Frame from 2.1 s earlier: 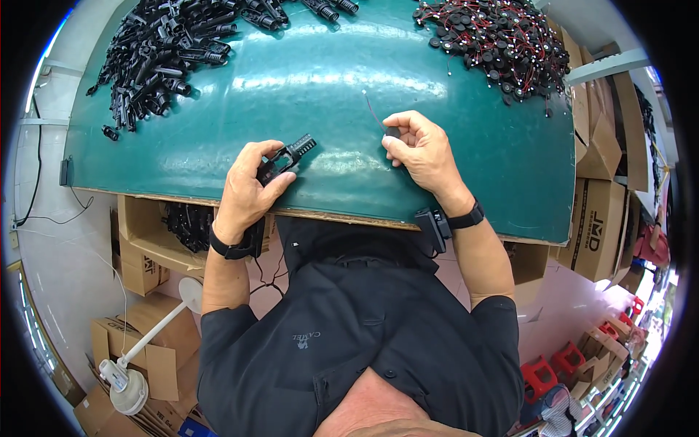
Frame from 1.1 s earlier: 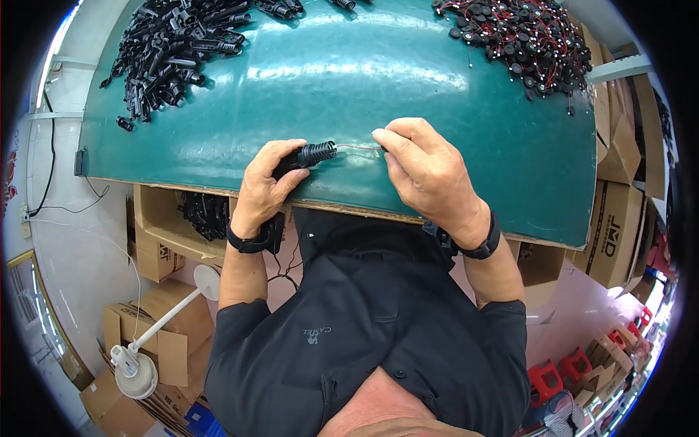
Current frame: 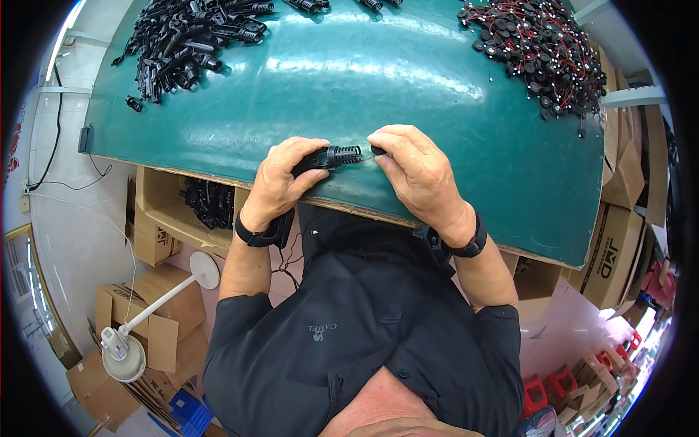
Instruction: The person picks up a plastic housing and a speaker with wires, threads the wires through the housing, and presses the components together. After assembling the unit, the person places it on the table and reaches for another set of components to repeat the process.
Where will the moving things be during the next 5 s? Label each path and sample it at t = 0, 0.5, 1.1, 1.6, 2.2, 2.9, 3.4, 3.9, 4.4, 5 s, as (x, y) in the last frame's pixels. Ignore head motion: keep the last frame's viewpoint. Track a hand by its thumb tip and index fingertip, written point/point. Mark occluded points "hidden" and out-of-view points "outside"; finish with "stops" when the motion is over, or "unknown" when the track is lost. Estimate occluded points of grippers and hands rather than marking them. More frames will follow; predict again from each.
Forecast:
black ribbed plastic housing: (329, 157) (329, 159) (319, 158) (315, 166) (313, 183) (314, 183) (312, 184) (319, 191) (325, 193) (340, 199)
small round speaker with wires: (377, 150) (385, 146) (381, 157) (364, 176) (360, 203) (366, 205) (368, 209) (365, 214) (360, 200) (380, 195)
left hand: (322, 174)/(325, 143) (322, 177)/(327, 145) (319, 178)/(321, 143) (321, 186)/(314, 150) (320, 199)/(314, 159) (321, 197)/(313, 161) (323, 197)/(309, 164) (330, 203)/(318, 172) (332, 205)/(323, 172) (336, 216)/(338, 180)
right hand: (383, 157)/(374, 140) (387, 152)/(382, 136) (390, 160)/(383, 145) (376, 195)/(365, 187) (363, 232)/(353, 229) (367, 235)/(356, 229) (367, 239)/(359, 231) (361, 242)/(361, 236) (369, 230)/(364, 225) (375, 209)/(377, 186)

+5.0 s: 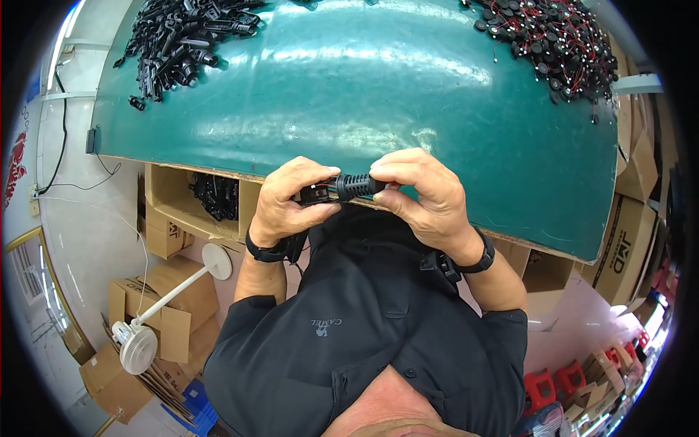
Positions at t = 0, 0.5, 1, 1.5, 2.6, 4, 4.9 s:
black ribbed plastic housing: (336, 189) (336, 191) (338, 191) (338, 189) (324, 141) (198, 200) hidden
left hand: (335, 206)/(334, 169) (334, 212)/(334, 173) (334, 214)/(338, 176) (335, 212)/(337, 174) (300, 151)/(303, 141) (206, 207)/(192, 196) (282, 101)/(281, 76)
right hand: (373, 199)/(372, 174) (377, 202)/(372, 179) (377, 197)/(376, 178) (381, 189)/(372, 173) (388, 187)/(385, 171) (399, 179)/(393, 166) (454, 72)/(458, 58)

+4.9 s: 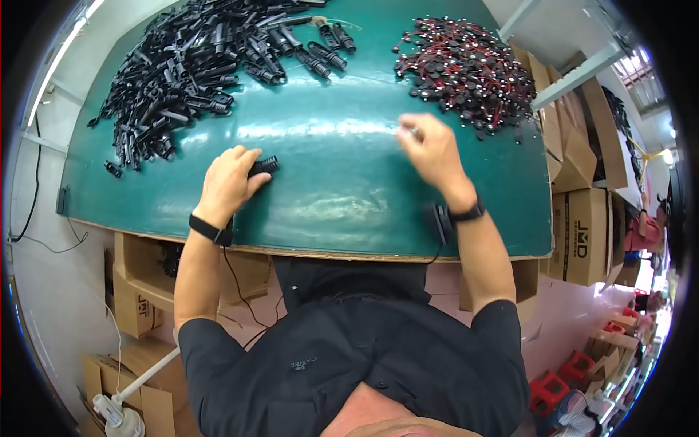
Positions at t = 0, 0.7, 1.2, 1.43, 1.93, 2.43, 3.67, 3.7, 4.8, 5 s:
black ribbed plastic housing: (260, 167) (275, 198) (293, 210) (287, 208) (281, 211) (293, 224) (319, 229) (320, 229) (315, 233) (262, 200)
small round speaker with wires: hidden (407, 129) (375, 189) (368, 202) (379, 217) (348, 256) (351, 221) (352, 221) (347, 227) hidden
left hand: (258, 177)/(257, 154) (272, 211)/(270, 184) (284, 215)/(284, 194) (282, 220)/(280, 197) (286, 227)/(276, 199) (302, 232)/(291, 207) (310, 250)/(313, 215) (310, 250)/(314, 215) (298, 246)/(309, 215) (259, 214)/(267, 188)
right hand: (397, 138)/(399, 126) (408, 132)/(404, 123) (380, 194)/(368, 184) (373, 207)/(361, 196) (381, 224)/(373, 205) (350, 260)/(343, 246) (347, 230)/(344, 211) (346, 230)/(344, 211) (353, 230)/(346, 213) (363, 226)/(360, 207)

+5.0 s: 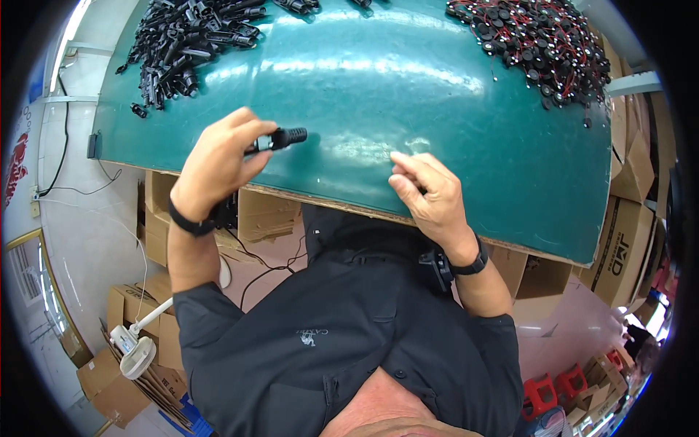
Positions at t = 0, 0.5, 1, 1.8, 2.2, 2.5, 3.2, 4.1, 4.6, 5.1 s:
black ribbed plastic housing: (274, 140) (288, 130) hidden hidden hidden hidden hidden hidden hidden hidden
black ribbed plastic housing: hidden hidden hidden (192, 77) (192, 77) (194, 73) (280, 123) (296, 146) (305, 159) (316, 160)
small round speaker with wires: hidden hidden hidden hidden (457, 73) (449, 69) hidden (416, 156) (387, 205) (414, 181)
left hand: (270, 155)/(280, 126) (269, 137)/(275, 122) (190, 159)/(177, 146) (221, 99)/(232, 82) (223, 106)/(222, 86) (213, 99)/(206, 79) (262, 125)/(276, 106) (291, 154)/(297, 129) (308, 164)/(309, 138) (302, 180)/(316, 146)
right hand: (390, 180)/(390, 158) (384, 189)/(385, 165) (392, 188)/(391, 166) (477, 61)/(481, 45) (457, 70)/(460, 54) (453, 74)/(454, 61) (444, 129)/(434, 120) (411, 168)/(410, 144) (383, 213)/(380, 187) (410, 191)/(407, 165)

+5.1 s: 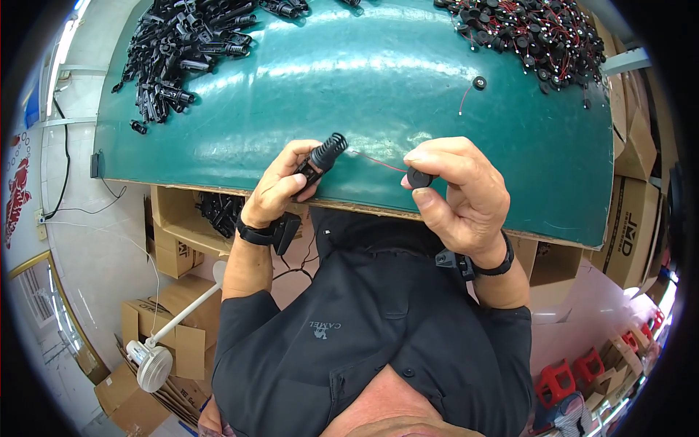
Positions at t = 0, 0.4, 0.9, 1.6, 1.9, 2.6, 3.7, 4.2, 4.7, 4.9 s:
black ribbed plastic housing: (320, 162) (312, 169) (317, 173) (326, 181) (325, 180) (330, 178) (331, 178) (332, 180) stops
small round speaker with wires: (419, 176) (408, 203) (402, 208) (367, 196) (356, 193) (374, 178) (383, 174) (381, 176) stops
left hand: (308, 182)/(319, 148) (321, 188)/(323, 154) (320, 185)/(320, 159) (320, 196)/(330, 168) (322, 198)/(332, 169) (330, 202)/(339, 163) (328, 199)/(335, 161) (326, 200)/(333, 164) stops
right hand: (416, 186)/(411, 160) (407, 209)/(400, 184) (401, 215)/(393, 191) (372, 204)/(354, 180) (367, 200)/(351, 179) (376, 190)/(370, 168) (382, 186)/(375, 165) (382, 188)/(376, 167) stops

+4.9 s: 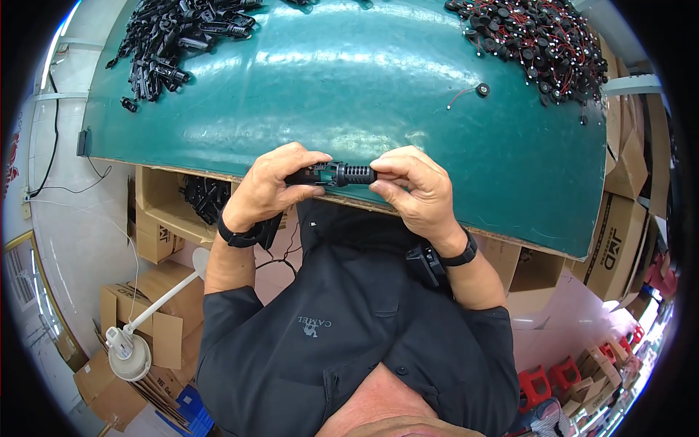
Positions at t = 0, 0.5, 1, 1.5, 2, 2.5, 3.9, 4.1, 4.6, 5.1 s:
black ribbed plastic housing: (332, 175) (331, 179) (333, 172) (334, 173) (277, 132) (282, 125) hidden hidden hidden hidden
small round speaker with wires: (483, 90) (483, 90) (483, 90) (483, 90) (483, 90) (483, 90) (483, 90) (483, 90) (477, 106) (417, 129)
black ribbed plastic housing: hidden hidden hidden hidden hidden hidden hidden hidden (243, 45) (315, 133)
left hand: (317, 196)/(327, 159) (317, 198)/(330, 161) (323, 192)/(321, 157) (323, 193)/(321, 161) (270, 146)/(268, 119) (281, 136)/(284, 110) (168, 205)/(158, 198) (194, 117)/(181, 97) (232, 56)/(236, 36) (316, 149)/(313, 118)
right hand: (372, 187)/(372, 167) (375, 192)/(374, 174) (376, 184)/(376, 166) (378, 183)/(377, 165) (376, 184)/(377, 162) (374, 190)/(375, 169) (424, 139)/(427, 121) (496, 94)/(502, 80) (475, 107)/(478, 96) (413, 130)/(419, 117)

